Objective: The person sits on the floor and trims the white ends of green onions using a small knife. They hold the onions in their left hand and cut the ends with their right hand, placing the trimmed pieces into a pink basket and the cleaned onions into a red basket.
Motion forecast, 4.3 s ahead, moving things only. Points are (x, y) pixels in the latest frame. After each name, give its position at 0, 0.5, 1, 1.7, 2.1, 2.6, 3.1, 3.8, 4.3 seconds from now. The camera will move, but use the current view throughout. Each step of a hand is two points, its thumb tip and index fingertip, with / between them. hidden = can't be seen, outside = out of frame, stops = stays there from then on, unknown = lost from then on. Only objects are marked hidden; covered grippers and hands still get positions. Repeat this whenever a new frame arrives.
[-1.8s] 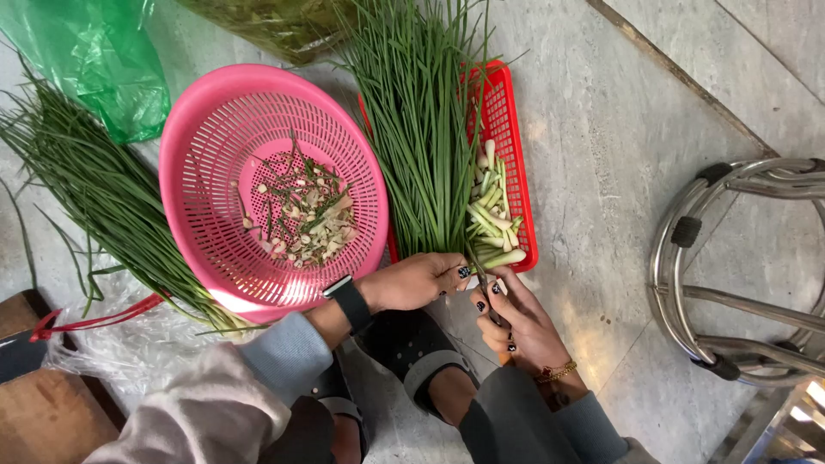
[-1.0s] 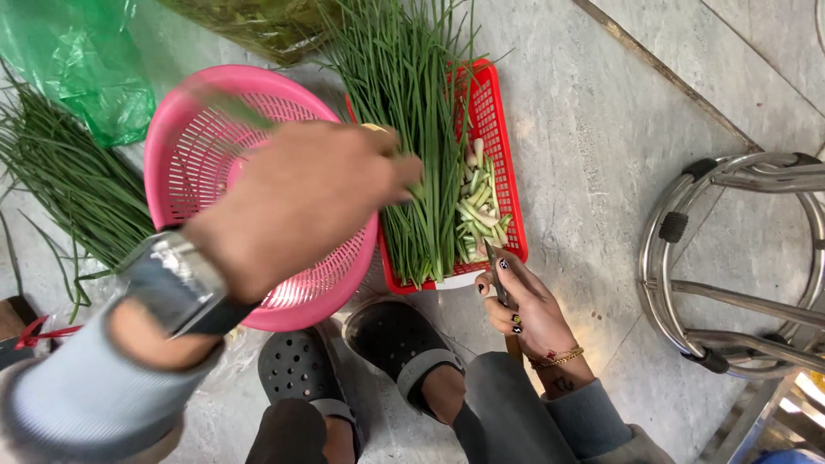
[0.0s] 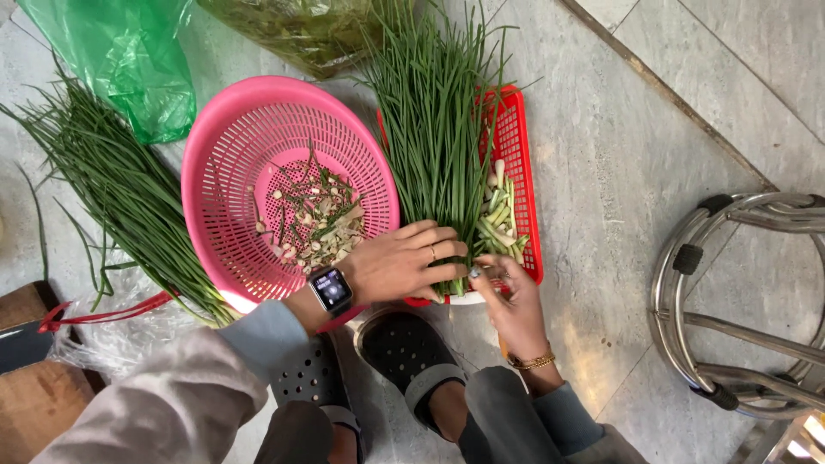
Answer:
small knife with orange handle: (503, 316) (525, 311) (520, 314) (471, 305) (402, 313) (359, 341) (329, 285) (367, 297) (388, 274)
green onion with white bulb: hidden hidden hidden hidden hidden (125, 302) (182, 280) (149, 327) (188, 318)
left hand: (438, 305)/(460, 269) (461, 300)/(487, 266) (467, 298)/(490, 263) (142, 317)/(139, 309) (212, 324)/(209, 337) (159, 323)/(162, 335) (205, 299)/(212, 313) (254, 315)/(256, 298) (255, 325)/(249, 320)
right hand: (479, 278)/(478, 264) (513, 270)/(503, 265) (506, 272)/(496, 267) (446, 281)/(440, 268) (388, 329)/(380, 316) (347, 354)/(339, 344) (284, 289)/(277, 279) (327, 300)/(314, 251) (346, 284)/(345, 283)

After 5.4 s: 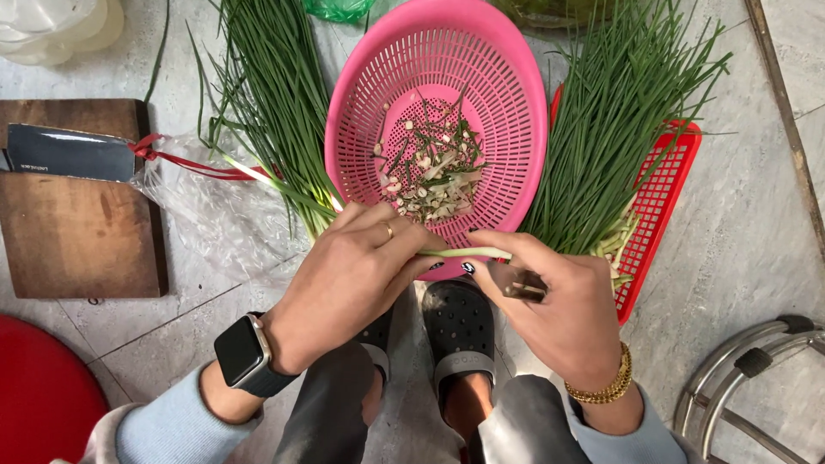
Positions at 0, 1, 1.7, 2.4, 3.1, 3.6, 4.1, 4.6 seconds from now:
small knife with orange handle: (523, 291) (563, 272) (568, 245) (540, 257) (487, 258) (502, 251) (503, 252) (493, 263)
green onion with white bulb: (355, 227) (328, 218) (326, 220) (332, 227) (334, 231) (336, 236) stops
left hand: (438, 264)/(432, 253) (411, 242)/(412, 228) (411, 242)/(409, 229) (410, 252)/(416, 234) (420, 246)/(424, 236) (448, 240)/(445, 240) (442, 240)/(438, 241) (446, 242)/(446, 239)
right hand: (474, 270)/(472, 235) (516, 254)/(524, 224) (506, 247)/(506, 225) (495, 243)/(488, 229) (484, 265)/(483, 211) (497, 260)/(493, 219) (502, 256)/(495, 214) (492, 268)/(483, 222)

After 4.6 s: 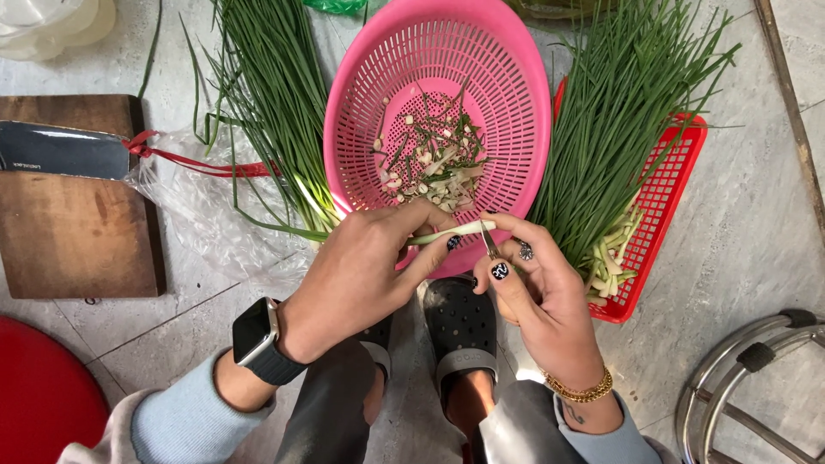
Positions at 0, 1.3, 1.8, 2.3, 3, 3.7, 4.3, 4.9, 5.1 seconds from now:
small knife with orange handle: (496, 262) (498, 285) (519, 284) (542, 238) (516, 248) (562, 314) (459, 328) (481, 283) (482, 283)
green onion with white bulb: (335, 240) (332, 238) (329, 239) (331, 241) (347, 242) (415, 229) (269, 136) (375, 254) (379, 270)
left hand: (449, 241)/(449, 237) (443, 238)/(446, 232) (436, 242)/(440, 233) (443, 257)/(441, 236) (452, 265)/(444, 221) (395, 215)/(421, 207) outside (378, 262)/(372, 289) (382, 280)/(382, 304)
right hand: (496, 267)/(487, 219) (490, 264)/(474, 220) (498, 239)/(491, 185) (499, 223)/(484, 208) (473, 269)/(459, 248) (521, 312)/(506, 311) (417, 347)/(414, 326) (485, 299)/(457, 237) (484, 288)/(456, 237)

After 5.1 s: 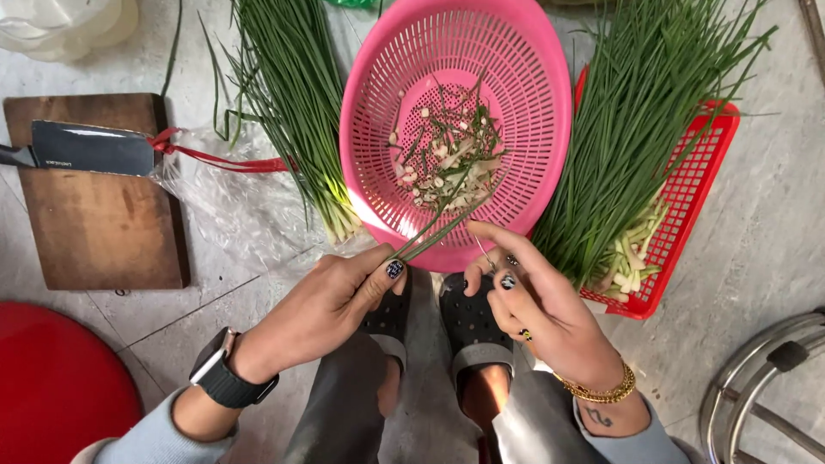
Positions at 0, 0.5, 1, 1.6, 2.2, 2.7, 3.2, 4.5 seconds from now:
small knife with orange handle: (496, 273) (491, 267) (534, 258) (532, 242) (552, 236) (539, 246) (539, 247) (561, 276)
green onion with white bulb: (393, 260) (401, 270) (393, 271) (394, 292) (390, 288) (392, 291) (392, 295) (442, 215)
left hand: (396, 270)/(396, 294) (405, 277)/(396, 307) (395, 279)/(385, 308) (392, 302)/(378, 335) (384, 301)/(366, 333) (388, 302)/(371, 336) (391, 309)/(376, 340) outside/(344, 30)
right hand: (498, 278)/(470, 228) (493, 269)/(471, 228) (527, 232)/(513, 191) (520, 203)/(500, 164) (542, 196)/(521, 156) (527, 213)/(498, 184) (522, 212)/(499, 178) (525, 276)/(495, 253)

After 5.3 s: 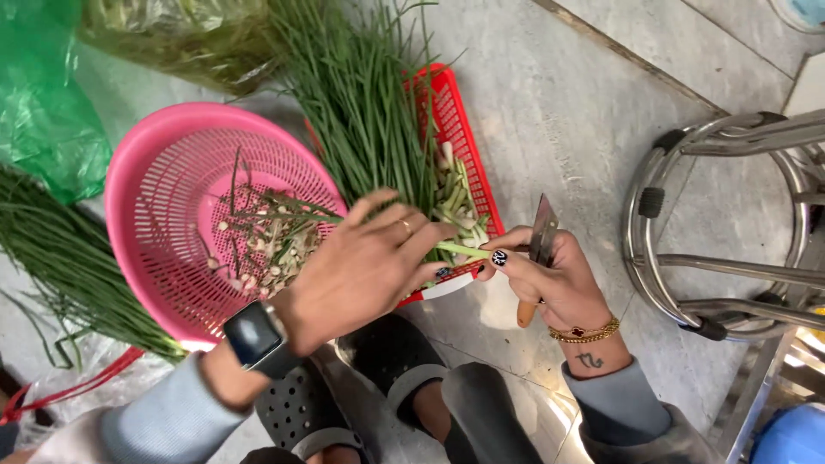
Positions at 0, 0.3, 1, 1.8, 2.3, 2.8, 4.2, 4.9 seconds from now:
small knife with orange handle: (538, 258) (513, 287) (484, 293) (480, 286) (503, 287) (496, 291) (470, 299) (419, 283)
green onion with white bulb: (387, 232) (402, 224) (410, 241) (358, 242) (393, 196) hidden hidden hidden
left hand: (442, 271)/(453, 234) (449, 230)/(438, 225) (464, 250)/(456, 251) (429, 262)/(440, 259) (403, 236)/(434, 240) (393, 279)/(442, 294) (113, 379)/(107, 361) (170, 353)/(160, 360)
right hand: (505, 257)/(483, 249) (536, 252)/(493, 226) (492, 266)/(476, 237) (487, 247)/(467, 238) (514, 244)/(487, 231) (505, 250)/(475, 238) (458, 269)/(442, 241) (409, 297)/(401, 300)

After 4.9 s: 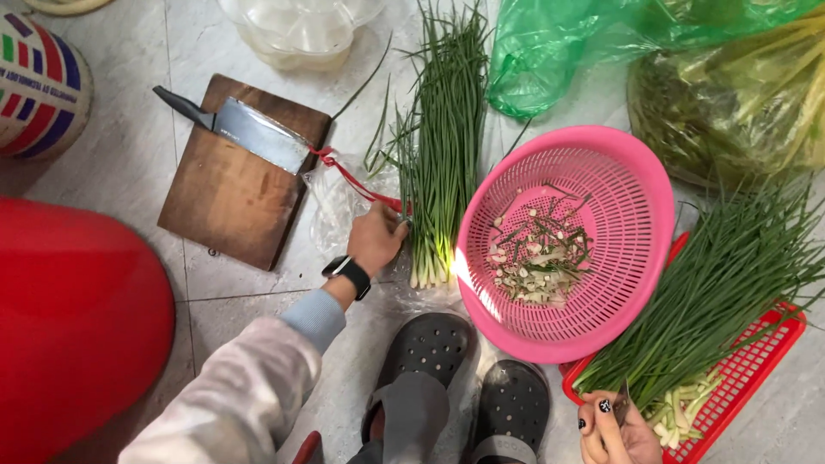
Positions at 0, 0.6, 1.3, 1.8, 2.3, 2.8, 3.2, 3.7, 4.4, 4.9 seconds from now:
small knife with orange handle: (621, 410) (616, 407) (605, 404) (589, 402) (628, 377) (694, 422) (647, 456) (643, 463) outside (684, 420)
single thin green onion leaf: hidden hidden (408, 231) (438, 257) (615, 321) (656, 368) (609, 399) (601, 384) (598, 384) (671, 367)
left hand: (406, 225)/(395, 221) (417, 263)/(401, 247) (410, 260)/(398, 244) (428, 272)/(425, 263) (549, 367)/(533, 336) (544, 300)/(548, 291) (637, 267)/(649, 255) (663, 262)/(676, 261) (655, 270)/(665, 266) (573, 258)/(567, 249)
right hand: (600, 406)/(586, 398) (593, 404)/(580, 400) (585, 402)/(572, 392) (563, 378)/(547, 361) (601, 339)/(599, 332) (664, 382)/(648, 374) (603, 434)/(604, 436) (597, 442)/(594, 448) (600, 447)/(598, 452) (652, 395)/(656, 387)

